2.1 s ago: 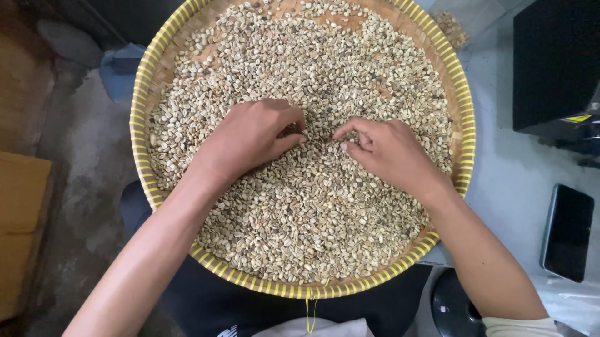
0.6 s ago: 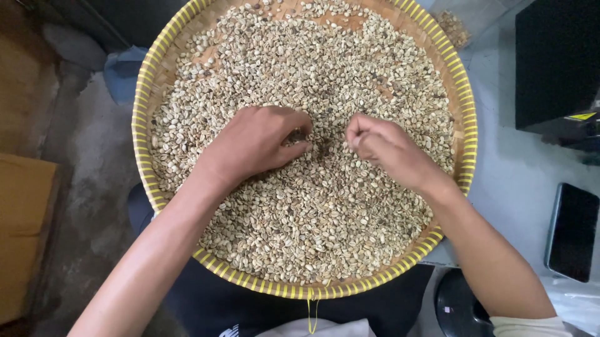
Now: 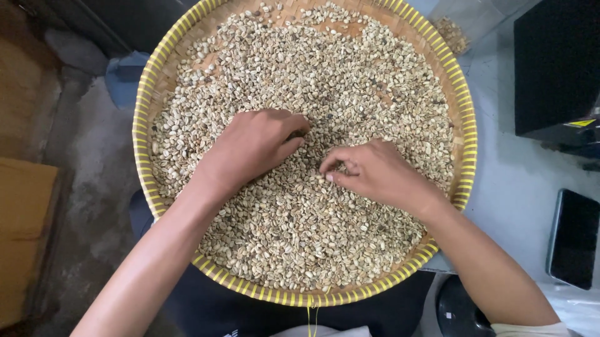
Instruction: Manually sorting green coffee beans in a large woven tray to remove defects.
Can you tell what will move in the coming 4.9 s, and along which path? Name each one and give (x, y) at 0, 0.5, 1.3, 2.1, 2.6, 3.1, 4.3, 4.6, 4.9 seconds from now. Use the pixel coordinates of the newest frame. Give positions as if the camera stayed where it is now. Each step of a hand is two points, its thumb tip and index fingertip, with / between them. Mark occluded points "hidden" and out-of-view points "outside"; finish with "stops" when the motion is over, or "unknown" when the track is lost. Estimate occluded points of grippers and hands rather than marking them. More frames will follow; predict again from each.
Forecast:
left hand: (297, 137)/(302, 129) (293, 139)/(298, 128) (304, 155)/(313, 140) (315, 158)/(318, 145) (311, 154)/(312, 146) (322, 165)/(318, 155) (307, 140)/(309, 133) (303, 138)/(314, 130) (305, 146)/(316, 138)
right hand: (336, 173)/(330, 169) (338, 181)/(326, 177) (343, 168)/(340, 155) (352, 161)/(344, 151) (365, 185)/(348, 170) (379, 173)/(367, 156) (376, 145)/(362, 135) (371, 149)/(360, 139) (371, 145)/(359, 138)

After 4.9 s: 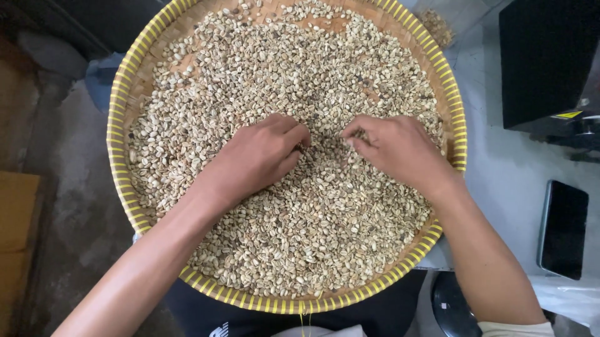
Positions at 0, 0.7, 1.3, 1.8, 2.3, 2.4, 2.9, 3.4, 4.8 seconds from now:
left hand: (291, 146)/(302, 137) (289, 145)/(290, 133) (291, 148)/(292, 136) (291, 148)/(290, 136) (293, 147)/(291, 135) (293, 146)/(291, 134) (292, 145)/(291, 132) (300, 145)/(302, 137) (295, 136)/(303, 128)
right hand: (358, 142)/(346, 136) (363, 139)/(347, 136) (350, 153)/(341, 143) (350, 152)/(342, 144) (356, 145)/(352, 143) (356, 153)/(351, 150) (354, 166)/(344, 157) (363, 131)/(353, 137) (362, 151)/(350, 140)

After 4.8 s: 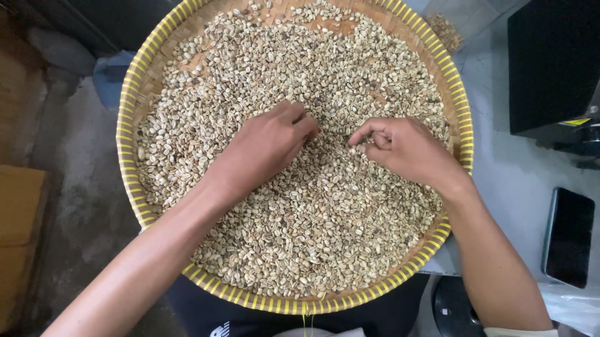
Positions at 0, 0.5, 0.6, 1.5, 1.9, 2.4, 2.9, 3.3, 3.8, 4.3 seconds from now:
left hand: (301, 137)/(308, 130) (300, 138)/(307, 133) (299, 136)/(304, 130) (311, 157)/(311, 144) (311, 159)/(312, 155) (316, 166)/(315, 160) (337, 163)/(338, 153) (325, 192)/(332, 154) (293, 124)/(296, 115) (292, 139)/(300, 134)
right hand: (367, 154)/(355, 142) (351, 170)/(341, 150) (367, 140)/(355, 123) (357, 157)/(339, 144) (352, 170)/(335, 163) (356, 161)/(344, 161) (342, 165)/(342, 167) (364, 137)/(354, 152) (342, 176)/(335, 168) (353, 160)/(338, 151)

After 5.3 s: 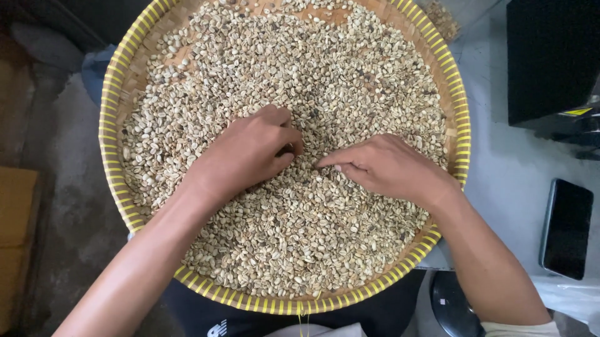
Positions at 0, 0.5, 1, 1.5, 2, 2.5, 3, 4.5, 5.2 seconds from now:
left hand: (286, 155)/(291, 145) (291, 172)/(292, 159) (276, 154)/(277, 154) (285, 161)/(290, 154) (280, 145)/(292, 140) (274, 137)/(284, 128) (276, 139)/(287, 133) (325, 162)/(324, 151) (284, 132)/(296, 125)
right hand: (347, 165)/(330, 162) (336, 176)/(322, 171) (336, 173)/(325, 161) (345, 164)/(330, 163) (346, 160)/(336, 158) (350, 159)/(334, 152) (358, 153)/(343, 152) (339, 158)/(338, 170) (366, 127)/(346, 127)

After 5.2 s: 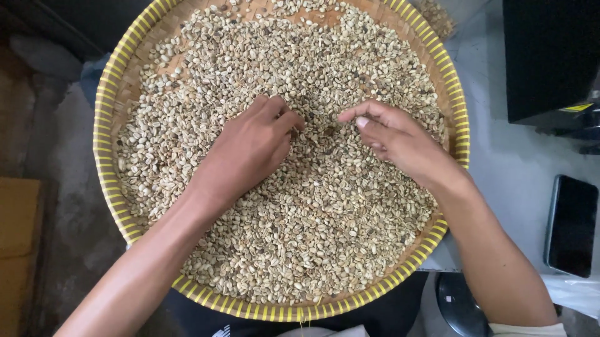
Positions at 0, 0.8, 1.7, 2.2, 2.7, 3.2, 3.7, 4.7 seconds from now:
left hand: (280, 132)/(292, 124) (293, 149)/(295, 137) (288, 151)/(303, 141) (280, 149)/(294, 145) (285, 144)/(301, 133) (286, 146)/(295, 139) (278, 138)/(289, 127) (289, 152)/(293, 138)
right hand: (363, 124)/(342, 125) (342, 170)/(331, 166) (362, 132)/(352, 142) (350, 158)/(342, 158) (359, 148)/(341, 141) (361, 147)/(348, 141) (356, 155)/(334, 146) (365, 146)/(343, 135)

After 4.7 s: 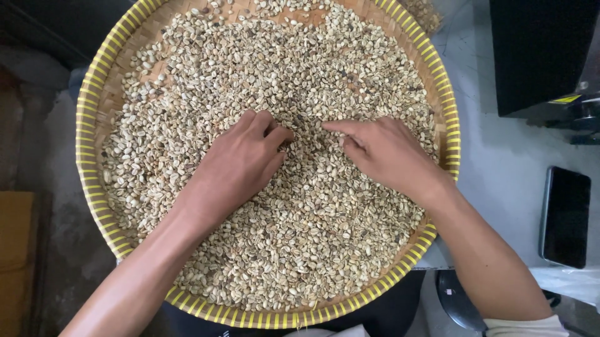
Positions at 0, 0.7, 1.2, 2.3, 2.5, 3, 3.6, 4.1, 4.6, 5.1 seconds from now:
left hand: (277, 152)/(281, 138) (272, 147)/(284, 142) (276, 154)/(293, 148) (288, 146)/(289, 139) (292, 153)/(287, 143) (285, 159)/(290, 155) (275, 138)/(279, 126) (279, 145)/(280, 131) (274, 140)/(275, 127) (256, 138)/(269, 132)
right hand: (354, 142)/(332, 132) (358, 141)/(341, 146) (352, 140)/(331, 134) (339, 151)/(328, 149) (336, 160)/(332, 150) (349, 143)/(332, 136) (349, 147)/(328, 135) (348, 143)/(330, 131) (347, 142)/(332, 139) (342, 151)/(318, 142)

